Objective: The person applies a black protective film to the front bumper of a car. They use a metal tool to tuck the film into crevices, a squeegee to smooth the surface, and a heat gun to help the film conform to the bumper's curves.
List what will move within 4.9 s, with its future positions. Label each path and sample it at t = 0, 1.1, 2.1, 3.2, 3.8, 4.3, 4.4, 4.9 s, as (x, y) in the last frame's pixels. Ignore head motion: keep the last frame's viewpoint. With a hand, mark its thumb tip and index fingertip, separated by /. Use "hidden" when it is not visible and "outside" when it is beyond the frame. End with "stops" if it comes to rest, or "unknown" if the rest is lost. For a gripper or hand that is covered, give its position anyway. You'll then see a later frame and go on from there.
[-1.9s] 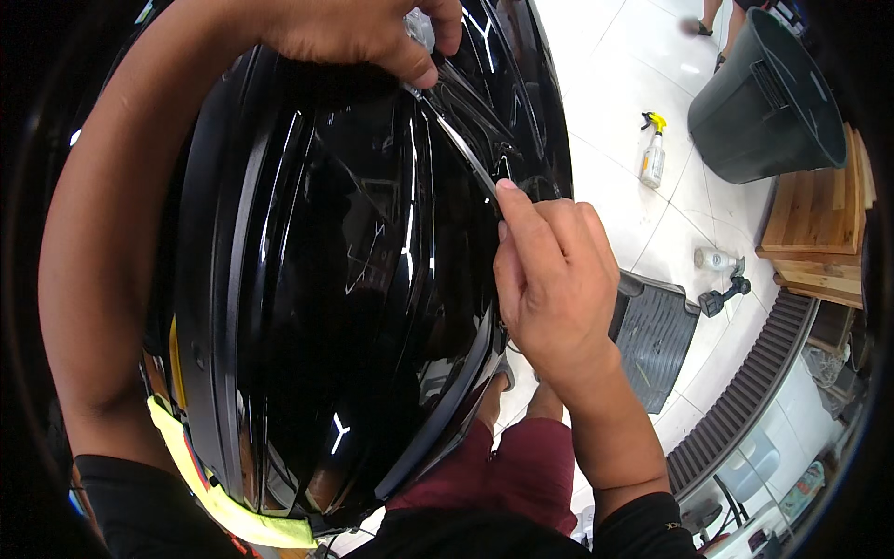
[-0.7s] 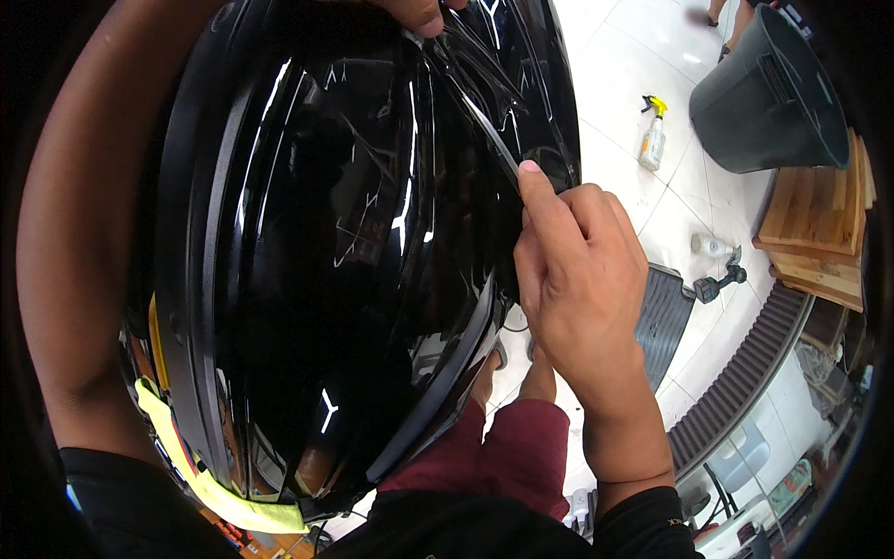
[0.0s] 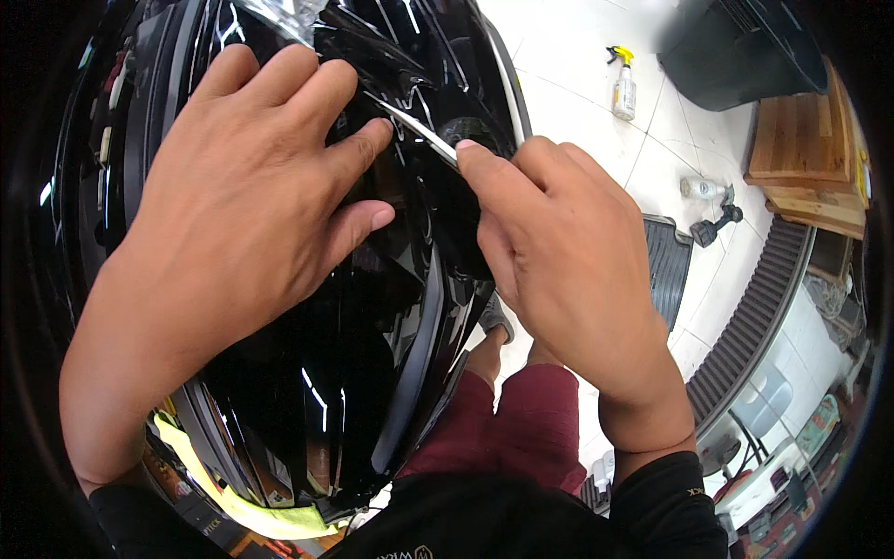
metal snap-off utility knife: (434, 141) (427, 133) (431, 146) (446, 171) (447, 191) (456, 217) (462, 224) (449, 232)
strip of black film: (391, 63) (391, 63) (435, 102) (430, 123) (428, 130) (432, 145) (435, 148) (408, 100)
left hand: (358, 202)/(374, 121) (387, 220)/(382, 156) (409, 77)/(407, 55) (414, 72)/(399, 66) (416, 77)/(403, 75) (423, 92)/(401, 86) (423, 90)/(401, 83) (345, 190)/(396, 146)
right hand: (500, 214)/(472, 154) (472, 213)/(483, 189) (486, 228)/(461, 167) (496, 262)/(475, 200) (481, 267)/(466, 224) (483, 284)/(471, 246) (487, 291)/(476, 253) (482, 301)/(478, 257)

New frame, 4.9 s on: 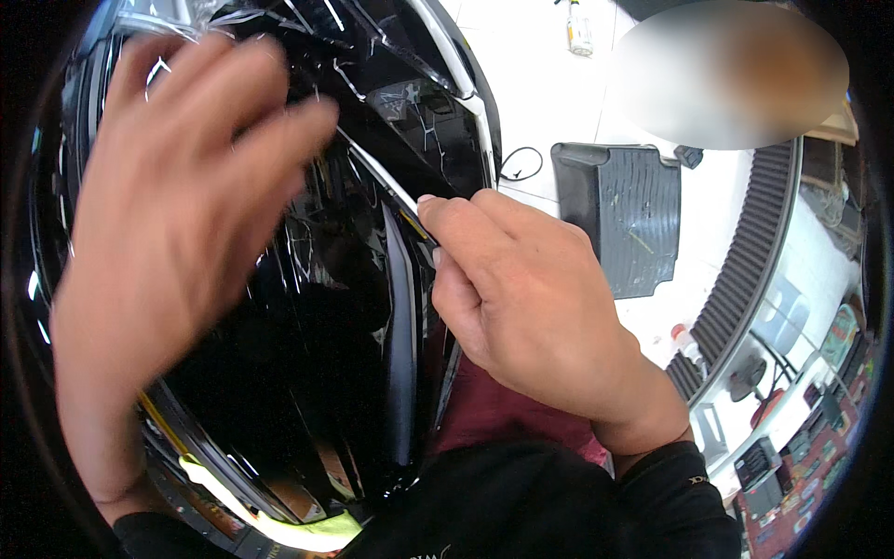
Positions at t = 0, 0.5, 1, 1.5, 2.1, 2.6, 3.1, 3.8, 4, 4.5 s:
metal snap-off utility knife: (397, 191) (397, 189) (383, 198) (418, 202) (430, 233) (424, 242) (426, 234) (414, 242) (417, 244) (422, 247)
strip of black film: (314, 63) (314, 63) (314, 63) (362, 102) (362, 122) (364, 129) (305, 74) (376, 140) (371, 127) (375, 133)
left hand: (273, 175)/(312, 113) (361, 265)/(350, 181) (301, 79)/(372, 49) (363, 46)/(351, 49) (363, 42)/(340, 52) (343, 104)/(358, 90) (369, 296)/(358, 208) (342, 104)/(385, 87) (343, 86)/(364, 78) (353, 108)/(356, 106)
right hand: (453, 260)/(435, 210) (457, 264)/(433, 211) (440, 284)/(419, 225) (470, 275)/(442, 228) (480, 300)/(458, 257) (474, 306)/(455, 263) (478, 299)/(462, 262) (460, 313)/(449, 283) (461, 314)/(447, 279) (463, 314)/(444, 277)

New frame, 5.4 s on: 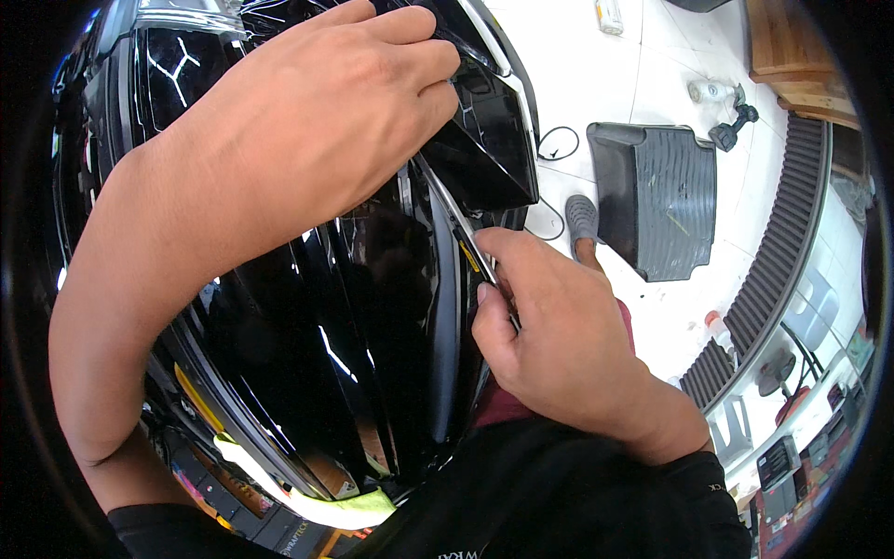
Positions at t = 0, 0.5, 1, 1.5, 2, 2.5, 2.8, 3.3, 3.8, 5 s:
metal snap-off utility knife: (462, 231) (457, 231) (463, 224) (469, 236) (470, 250) (476, 249) (480, 247) (570, 162) (508, 116) outside
left hand: (395, 122)/(397, 108) (400, 117)/(404, 119) (399, 132)/(377, 108) (403, 140)/(384, 108) (415, 141)/(388, 120) (418, 138)/(378, 140) (425, 139)/(382, 135) (427, 131)/(422, 122) (419, 138)/(424, 117) (428, 273)/(422, 203)
right hand: (490, 299)/(481, 245) (479, 307)/(469, 237) (485, 302)/(472, 236) (490, 307)/(476, 240) (490, 316)/(476, 253) (491, 316)/(484, 250) (492, 317)/(488, 254) (568, 181)/(540, 181) (461, 156)/(467, 158) outside/(419, 4)

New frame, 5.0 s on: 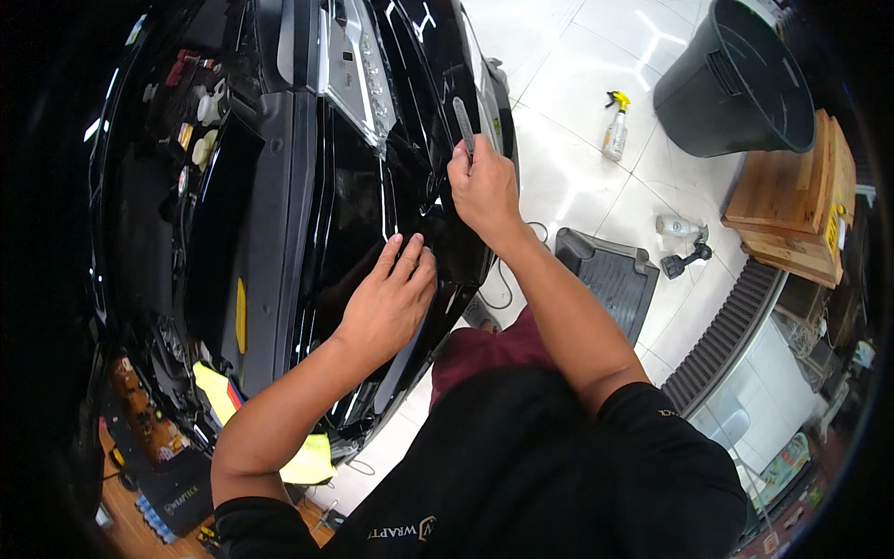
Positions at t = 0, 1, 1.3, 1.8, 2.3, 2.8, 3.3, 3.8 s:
metal snap-off utility knife: (465, 133) (441, 186) (442, 183) (435, 111) (386, 52) (656, 63) (698, 186) (570, 239)
red squeegee with blue edge: (235, 397) (235, 397) (235, 397) (235, 397) (235, 397) (235, 397) (245, 394) (228, 440)
strip of black film: (436, 189) (413, 179) (411, 175) (417, 163) (397, 126) (636, 109) hidden hidden
left hand: (418, 301)/(427, 266) (429, 279)/(424, 230) (428, 281)/(423, 232) (430, 277)/(425, 232) (438, 265)/(428, 224) (348, 318)/(327, 295) (262, 395)/(242, 401) (241, 444)/(235, 437)
right hand: (457, 148)/(467, 155) (436, 217)/(447, 200) (438, 204)/(446, 204) (421, 132)/(429, 141) (378, 80)/(386, 89) (639, 80)/(648, 83) (695, 200)/(696, 196) (586, 271)/(568, 251)

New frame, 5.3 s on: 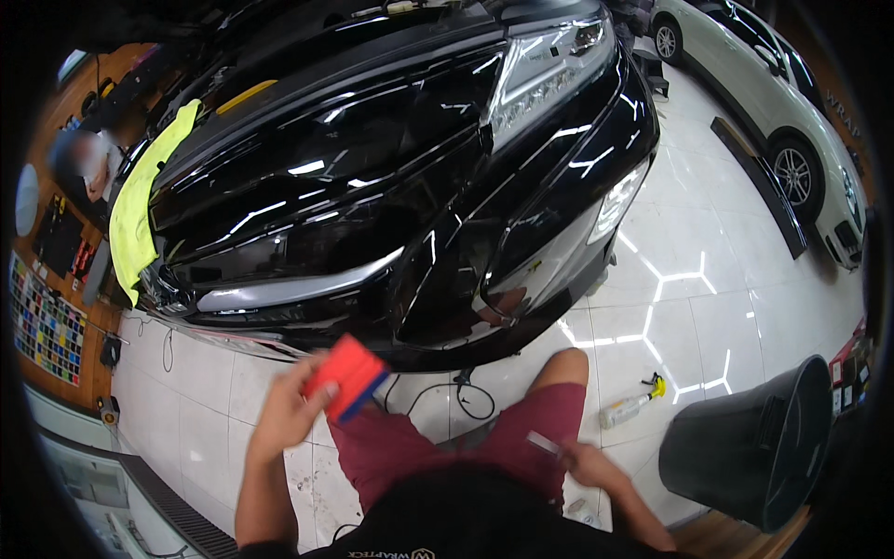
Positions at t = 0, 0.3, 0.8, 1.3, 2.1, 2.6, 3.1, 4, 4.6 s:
metal snap-off utility knife: (548, 446) (559, 337) (257, 463) (274, 431) (358, 434) (441, 422) (613, 390) (507, 320) (629, 101)
red squeegee with blue edge: (346, 377) (380, 479) stops
left hand: (335, 386)/(334, 362) (371, 479)/(360, 463) (236, 460)/(247, 455) (277, 448)/(280, 424) (350, 453)/(367, 450) (427, 436)/(445, 441) (612, 392)/(608, 394) (495, 310)/(509, 297) (569, 237)/(544, 173)
right hand: (563, 459)/(559, 448) (555, 371)/(548, 350) (280, 473)/(285, 470) (292, 414)/(284, 411) (381, 421)/(367, 415) (470, 412)/(458, 408) (657, 405)/(653, 404) (551, 382)/(556, 358) (638, 156)/(620, 138)

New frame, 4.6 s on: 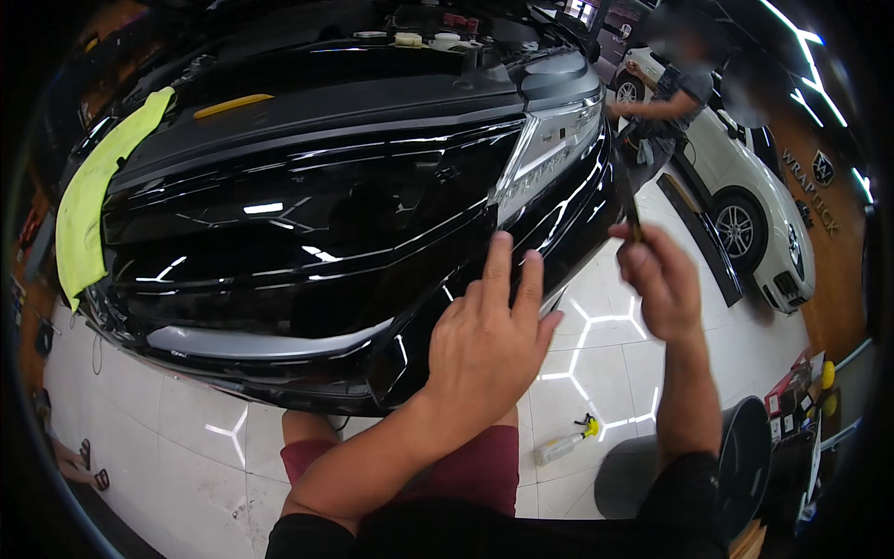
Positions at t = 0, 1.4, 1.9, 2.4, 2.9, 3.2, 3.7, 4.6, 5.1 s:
metal snap-off utility knife: (629, 204) (515, 167) (497, 169) (498, 174) (502, 173) (555, 137) (545, 151) (531, 172) (503, 179)
left hand: (553, 323)/(541, 264) (540, 302)/(517, 264) (527, 300)/(502, 275) (526, 303)/(501, 278) (528, 306)/(505, 278) (521, 311)/(508, 277) (464, 261)/(466, 219) (466, 245)/(475, 204) (452, 246)/(471, 204)
right hand: (627, 258)/(612, 235) (560, 147)/(524, 141) (534, 161)/(511, 145) (537, 156)/(508, 144) (538, 153)/(514, 141) (572, 158)/(565, 146) (499, 203)/(513, 212) (510, 200)/(519, 206) (494, 212)/(504, 209)

